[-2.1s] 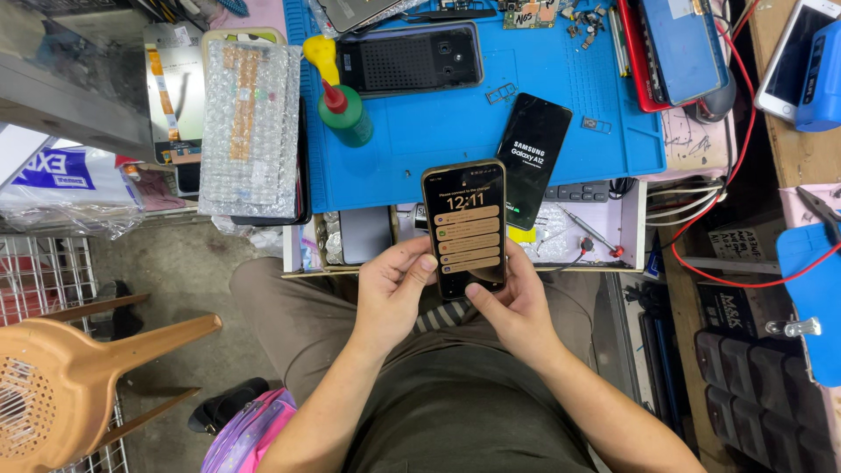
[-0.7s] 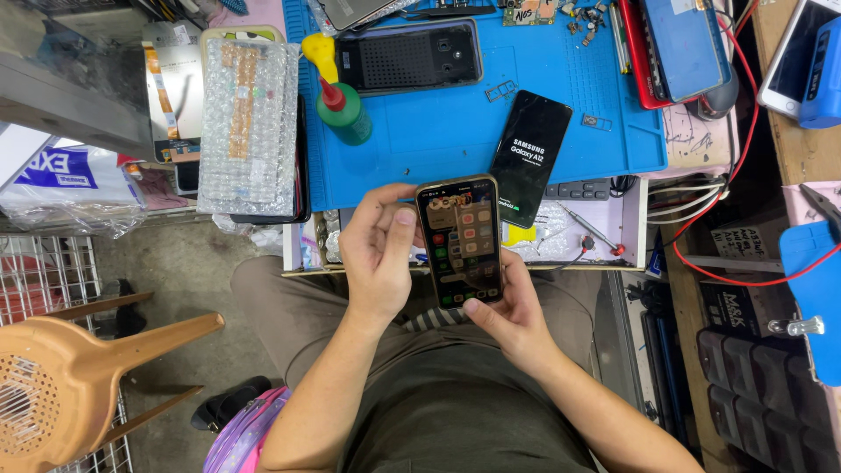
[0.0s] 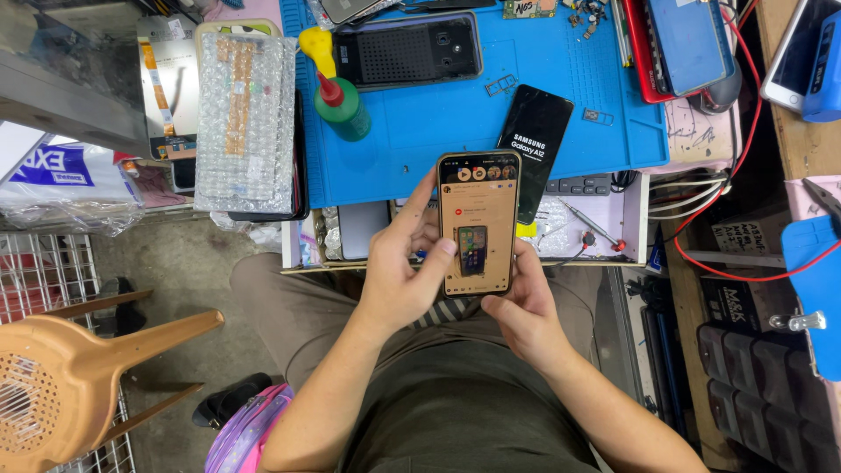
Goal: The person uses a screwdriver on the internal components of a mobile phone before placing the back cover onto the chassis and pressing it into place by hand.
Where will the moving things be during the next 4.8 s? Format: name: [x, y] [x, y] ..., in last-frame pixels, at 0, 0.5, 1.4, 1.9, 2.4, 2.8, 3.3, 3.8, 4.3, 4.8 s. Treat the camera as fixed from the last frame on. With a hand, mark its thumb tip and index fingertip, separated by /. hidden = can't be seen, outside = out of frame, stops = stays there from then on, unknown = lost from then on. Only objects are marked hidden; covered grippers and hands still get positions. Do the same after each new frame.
smartphone in a gold-toned case: [478, 223] [475, 225] [470, 232] [438, 206] [422, 191] [422, 193] [425, 208] [422, 220] [426, 218] [470, 251]
left hand: [450, 242]/[430, 169] [444, 242]/[428, 171] [439, 221]/[431, 189] [405, 220]/[407, 190] [389, 207]/[390, 209] [391, 226]/[391, 214] [405, 238]/[400, 215] [395, 242]/[398, 223] [401, 229]/[406, 211] [416, 274]/[439, 249]
right hand: [487, 304]/[494, 236] [483, 303]/[490, 237] [475, 298]/[483, 243] [472, 270]/[452, 228] [548, 224]/[499, 211] [549, 212]/[495, 201] [557, 206]/[503, 192] [547, 196]/[492, 189] [556, 205]/[494, 195] [562, 211]/[510, 197]

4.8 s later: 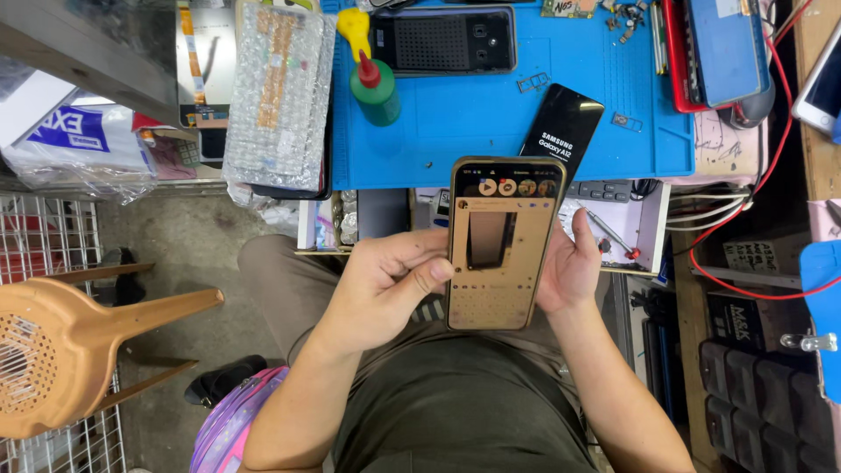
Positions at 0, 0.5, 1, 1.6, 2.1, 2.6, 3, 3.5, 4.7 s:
smartphone in a gold-toned case: [501, 243] [506, 243] [508, 244] [508, 246] [510, 245] [512, 247] [508, 242] [467, 207] [447, 210]
black Samsung Galaxy A12 phone: [553, 150] [556, 155] [559, 158] [560, 158] [561, 158] [561, 158] [561, 157] [556, 159] [531, 228]
left hand: [445, 262]/[469, 239] [453, 261]/[474, 236] [452, 262]/[473, 237] [452, 266]/[476, 239] [454, 265]/[474, 237] [454, 265]/[474, 237] [454, 263]/[474, 235] [428, 221]/[442, 201] [483, 238]/[468, 159]
right hand: [582, 216]/[531, 198] [582, 209]/[530, 194] [580, 210]/[533, 195] [577, 211]/[532, 199] [578, 210]/[534, 199] [579, 211]/[538, 200] [578, 211]/[528, 199] [576, 207]/[531, 188] [569, 250]/[515, 261]

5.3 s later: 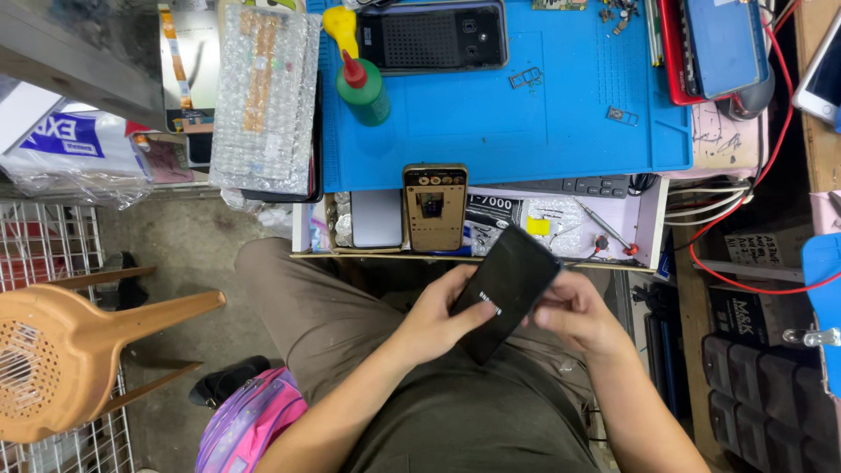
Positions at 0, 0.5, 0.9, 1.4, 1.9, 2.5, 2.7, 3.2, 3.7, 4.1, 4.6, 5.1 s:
black Samsung Galaxy A12 phone: [503, 292] [527, 201] [532, 201] [535, 208] [535, 217] [543, 277] [543, 278] [533, 284] [512, 318] [535, 304] [516, 256] [460, 313]
left hand: [492, 308]/[497, 279] [510, 194]/[522, 201] [518, 198]/[523, 195] [521, 205]/[523, 196] [508, 206]/[517, 205] [518, 261]/[517, 275] [518, 261]/[515, 275] [513, 270]/[506, 280] [513, 304]/[493, 303] [482, 266]/[492, 249] [442, 207]/[464, 193] [408, 251]/[424, 252]
right hand: [541, 319]/[520, 287] [543, 285]/[546, 238] [548, 279]/[551, 236] [550, 280]/[553, 240] [551, 272]/[558, 235] [608, 245]/[602, 227] [615, 247]/[606, 231] [604, 257]/[593, 241] [584, 305]/[564, 279] [618, 295]/[613, 284] [599, 291]/[599, 277] [520, 358]/[514, 342]

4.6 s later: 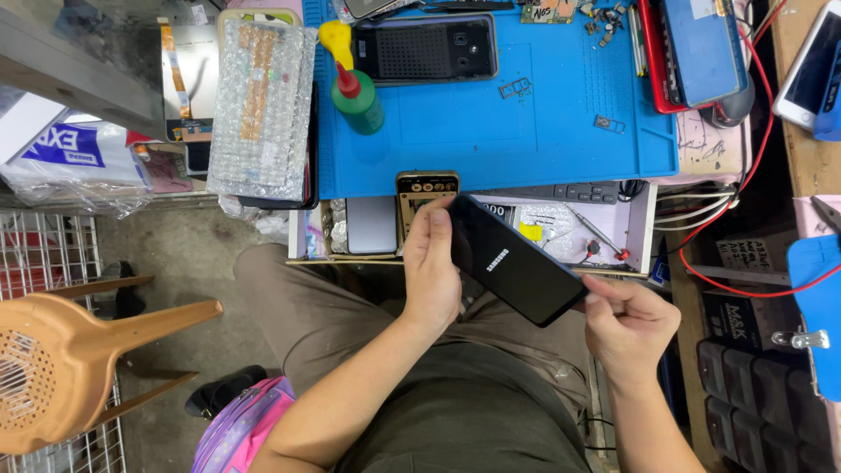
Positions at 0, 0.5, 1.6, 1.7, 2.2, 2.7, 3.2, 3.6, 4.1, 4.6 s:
black Samsung Galaxy A12 phone: [510, 260] [456, 318] [448, 344] [450, 344] [456, 350] [453, 340] [465, 302] [487, 267] [486, 237] [490, 230]
left hand: [436, 213]/[458, 199] [404, 257]/[421, 258] [419, 281]/[432, 287] [427, 281]/[439, 287] [442, 283]/[453, 295] [437, 277]/[452, 284] [432, 243]/[435, 224] [501, 305]/[446, 217] [511, 263]/[444, 175] [519, 257]/[446, 172]
right hand: [593, 294]/[592, 281] [516, 361]/[510, 346] [496, 393]/[476, 351] [495, 396]/[473, 352] [484, 371]/[468, 314] [488, 379]/[467, 347] [509, 348]/[494, 320] [512, 325]/[511, 288] [519, 317]/[522, 270] [536, 307]/[533, 277]

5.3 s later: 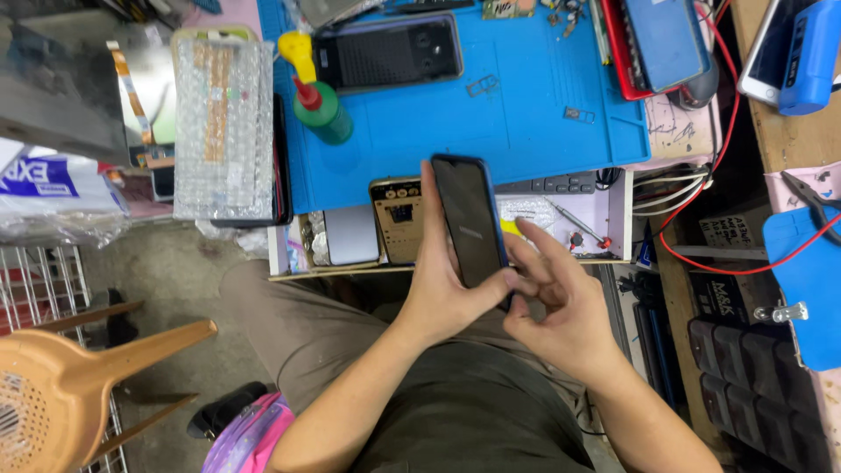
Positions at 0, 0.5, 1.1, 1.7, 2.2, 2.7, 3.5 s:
black Samsung Galaxy A12 phone: [472, 231] [476, 256] [479, 271] [489, 292] [478, 280] [475, 272] [467, 252]
left hand: [505, 273]/[422, 168] [507, 313]/[432, 191] [508, 327]/[436, 210] [496, 351]/[456, 234] [472, 341]/[452, 226] [458, 329]/[462, 222] [482, 305]/[428, 190]
right hand: [514, 305]/[527, 226] [515, 296]/[510, 212] [508, 277]/[501, 200] [531, 273]/[509, 242] [525, 268]/[501, 237] [537, 275]/[503, 232] [498, 309]/[486, 232]

